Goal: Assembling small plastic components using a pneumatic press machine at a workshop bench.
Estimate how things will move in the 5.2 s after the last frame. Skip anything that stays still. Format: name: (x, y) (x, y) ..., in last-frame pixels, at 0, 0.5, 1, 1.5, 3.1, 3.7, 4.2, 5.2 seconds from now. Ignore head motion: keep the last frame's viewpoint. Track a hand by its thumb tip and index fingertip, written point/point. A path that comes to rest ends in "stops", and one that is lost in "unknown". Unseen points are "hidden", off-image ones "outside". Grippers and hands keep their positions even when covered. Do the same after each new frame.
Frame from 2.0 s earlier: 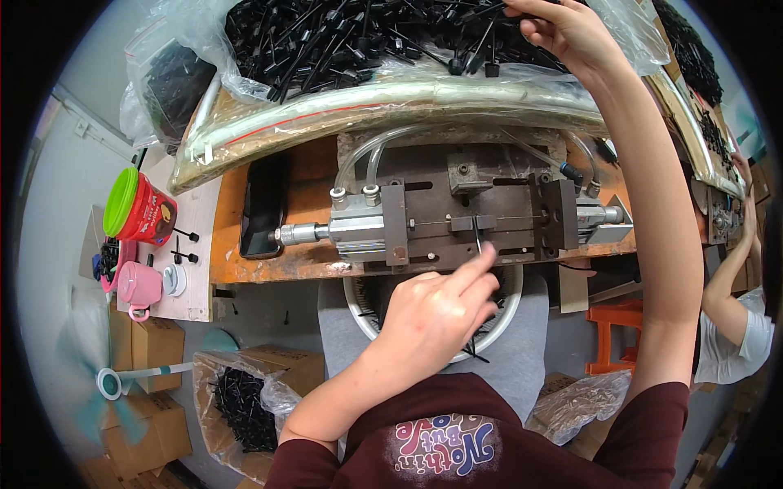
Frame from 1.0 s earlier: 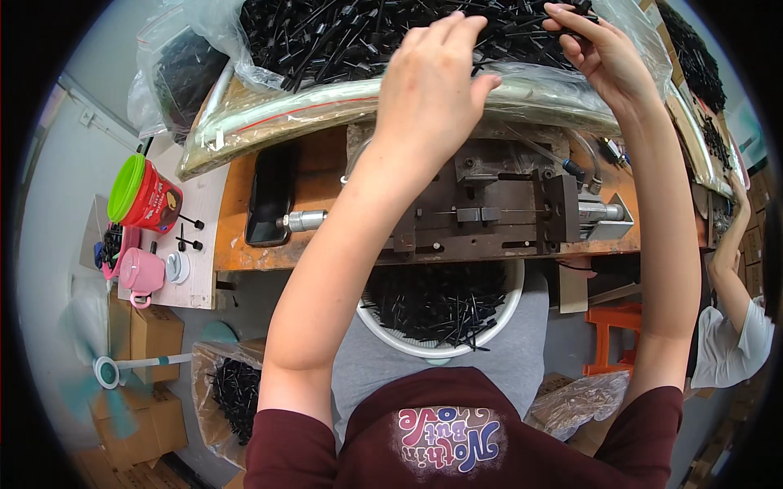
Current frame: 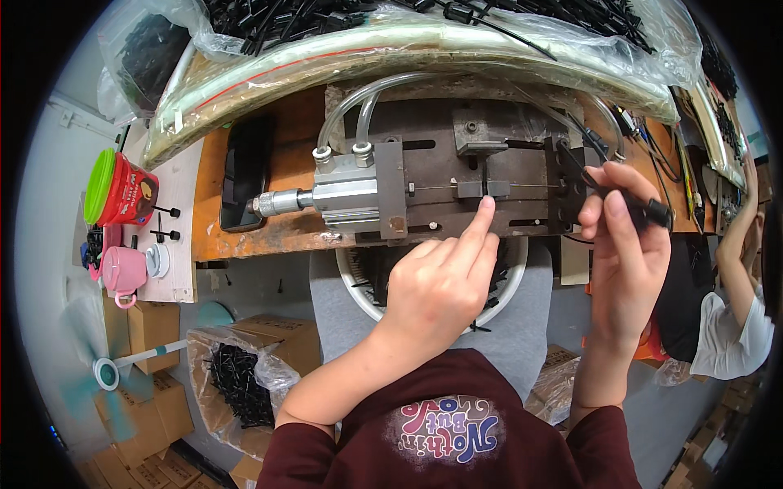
bunch of black plastic wands: (618, 196) (596, 229) (593, 240) (577, 253) (523, 232) (487, 200) hidden hidden
black plastic wand: (492, 27) (492, 27) (492, 27) (492, 27) (492, 27) (469, 32) (486, 201) (488, 206)
left hand: (483, 263)/(483, 242) (509, 270)/(508, 238) (487, 276)/(501, 241) (486, 268)/(490, 234) (497, 91)/(491, 68) (465, 64)/(461, 33) (482, 284)/(486, 257) (485, 243)/(470, 173)
right hand: (615, 199)/(605, 162) (588, 234)/(585, 200) (574, 241)/(573, 215) (557, 247)/(562, 222) (509, 274)/(519, 251) (485, 252)/(498, 227) outside (586, 29)/(563, 35)

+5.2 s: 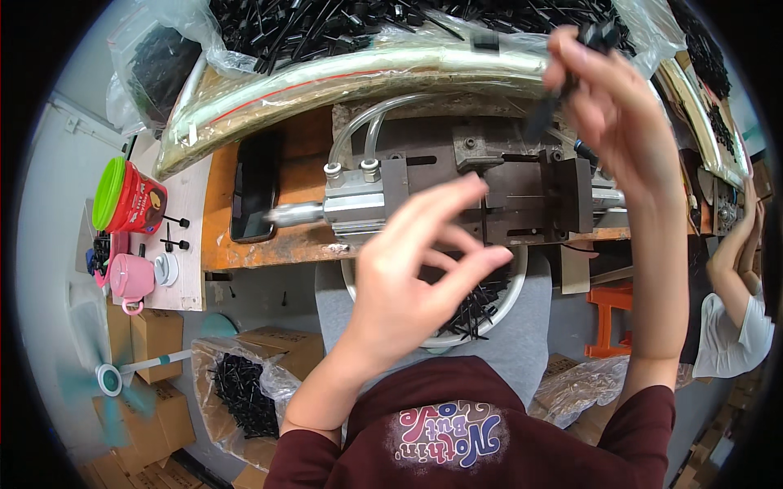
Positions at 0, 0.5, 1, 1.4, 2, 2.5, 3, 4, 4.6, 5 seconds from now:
bunch of black plastic wands: (573, 76) (586, 211) (586, 241) (562, 261) (608, 223) (597, 288) (552, 291) (512, 230) (485, 200) (493, 219)
black plastic wand: hidden (490, 267) (483, 203) (482, 213) hidden hidden hidden hidden hidden hidden
black plastic wand: hidden hidden hidden (537, 264) (478, 226) (483, 202) (483, 252) hidden hidden hidden
black plastic wand: hidden hidden hidden hidden hidden (562, 262) (519, 258) (486, 235) hidden hidden
left hand: (483, 252)/(468, 187) (482, 326)/(485, 282) (486, 266)/(487, 243) (508, 304)/(522, 251) (484, 292)/(487, 267) (487, 266)/(485, 242) (505, 312)/(515, 271) (481, 291)/(485, 266) (462, 348)/(462, 333) (380, 286)/(368, 270)
right hand: (571, 48)/(550, 55) (579, 201)/(563, 183) (583, 239)/(580, 224) (568, 245)/(558, 238) (601, 222)/(597, 200) (553, 268)/(564, 252) (520, 277)/(526, 257) (507, 275)/(516, 250) (491, 263)/(495, 246) (487, 322)/(496, 283)

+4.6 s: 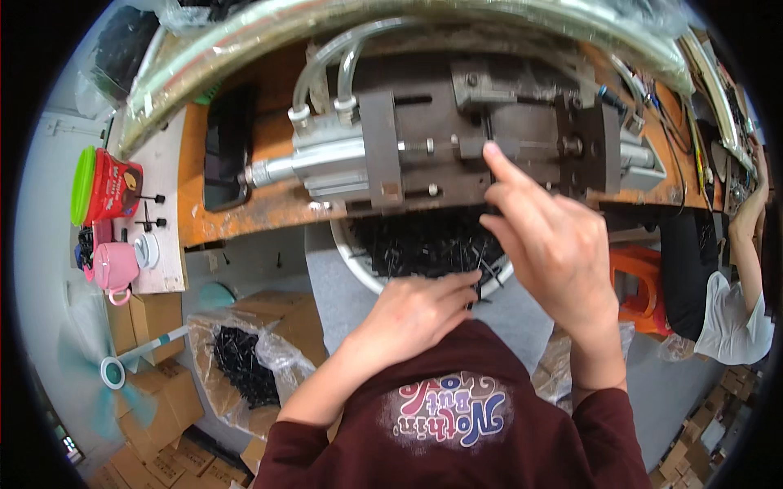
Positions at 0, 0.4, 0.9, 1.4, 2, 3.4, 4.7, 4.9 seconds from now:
white basket of black parts: (426, 248) (426, 248) (426, 248) (435, 251) (438, 261) (442, 249) stops
bunch of black plastic wands: (491, 149) (498, 172) hidden hidden hidden hidden hidden hidden
black plastic wand: hidden hidden hidden hidden hidden hidden (385, 4) (446, 192)
left hand: (465, 317)/(465, 300) (373, 247)/(359, 229) (345, 234)/(323, 204) (358, 244)/(332, 216) (382, 264)/(363, 233) outside (359, 87)/(382, 18) (440, 206)/(469, 171)
right hand: (500, 223)/(505, 204) (491, 285)/(502, 243) (448, 258)/(456, 197) (462, 264)/(463, 195) (542, 205)/(552, 185) outside unknown

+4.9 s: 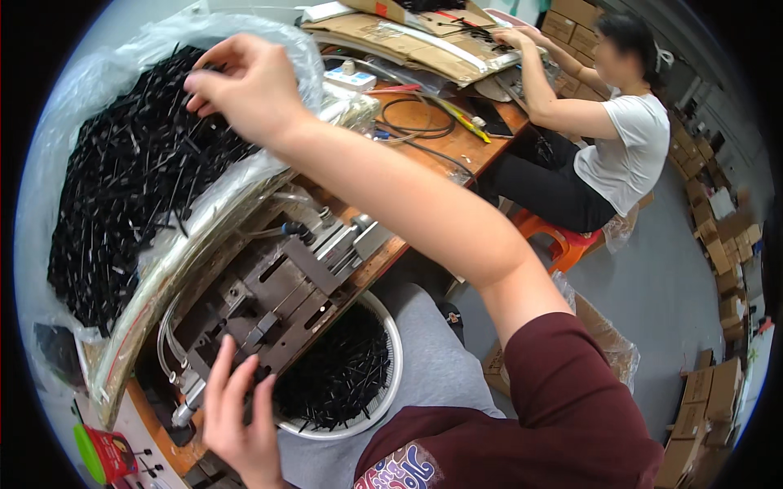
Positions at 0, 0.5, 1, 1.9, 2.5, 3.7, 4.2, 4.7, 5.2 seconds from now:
black plastic wand: (248, 373) (271, 326) (270, 321) hidden hidden hidden hidden hidden hidden
bunch of black plastic wands: (198, 86) (228, 133) (281, 271) (300, 257) (277, 326) hidden hidden hidden hidden
black plastic wand: hidden hidden hidden hidden (186, 217) (216, 361) (247, 363) (277, 359) (275, 320)
black plastic wand: hidden hidden hidden hidden hidden (205, 246) (222, 342) (208, 313) (249, 293)
left hand: (257, 379)/(246, 357) (307, 365)/(293, 350) (307, 363)/(292, 345) (312, 358)/(293, 345) (172, 215)/(173, 207) (232, 379)/(210, 343) (291, 395)/(262, 384) (320, 398)/(295, 384) (313, 359)/(294, 344)
right hand: (198, 79)/(206, 68) (222, 103)/(222, 105) (293, 212)/(277, 219) (325, 273)/(296, 234) (320, 359)/(303, 349) (199, 190)/(175, 190) (195, 259)/(178, 256) (218, 320)/(226, 299) (275, 299)/(254, 268)

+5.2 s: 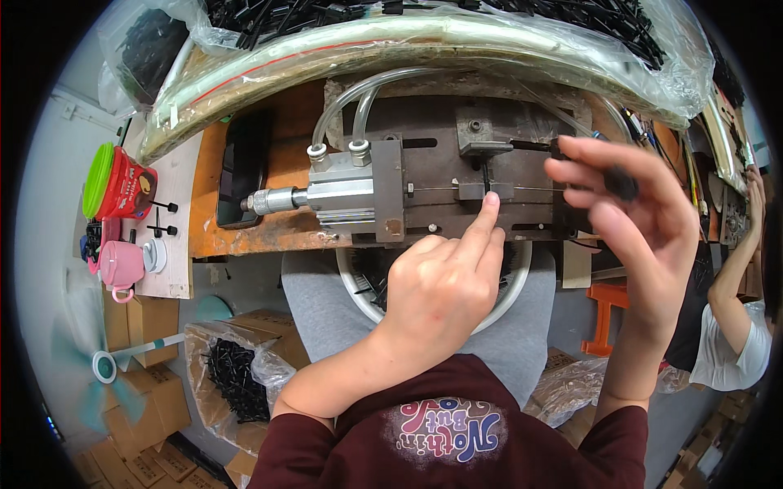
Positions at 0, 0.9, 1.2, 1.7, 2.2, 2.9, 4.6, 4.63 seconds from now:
black plastic wand: (593, 171) (510, 307) (501, 326) (511, 319) (509, 323) (500, 319) (492, 221) (492, 223)
left hand: (487, 261)/(490, 234) (483, 370)/(493, 340) (475, 380)/(488, 357) (475, 388)/(490, 364) (469, 386)/(487, 364) (466, 378)/(484, 356) (483, 291)/(502, 259) (481, 289)/(498, 258)
right hand: (600, 204)/(583, 145) (566, 271)/(531, 245) (536, 266)/(510, 269) (549, 259)/(525, 266) (546, 266)/(525, 272) (518, 289)/(507, 284) (567, 208)/(545, 196) (574, 209)/(555, 194)

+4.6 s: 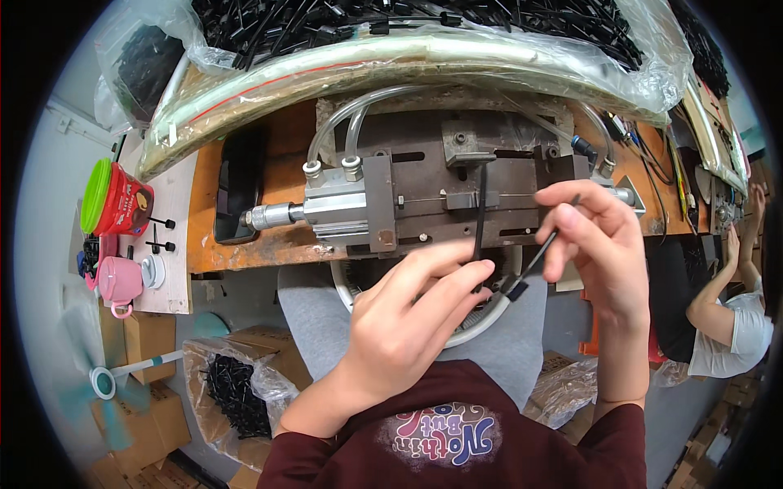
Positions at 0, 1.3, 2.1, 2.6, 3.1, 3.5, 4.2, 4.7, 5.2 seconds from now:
black plastic wand: (541, 251) (534, 316) (527, 302) (517, 299) (475, 204) (476, 200) hidden hidden hidden
black plastic wand: hidden hidden hidden hidden hidden hidden (509, 205) (475, 203) (478, 214)
black plastic wand: hidden hidden hidden hidden hidden (483, 21) (535, 180) (577, 218) (536, 225)
left hand: (473, 293)/(487, 263) (494, 373)/(510, 348) (490, 368)/(500, 340) (482, 362)/(491, 333) (467, 274)/(470, 247) (475, 268)/(476, 246) (479, 273)/(493, 224) (476, 269)/(479, 245) (509, 303)/(521, 265)
right hand: (557, 212)/(539, 199) (579, 207)/(554, 233) (552, 250)/(532, 263) (525, 261)/(511, 273) (544, 29)/(538, 6) (503, 21)/(488, 10) (537, 154)/(510, 141) (575, 227)/(563, 197) (529, 213)/(533, 216)

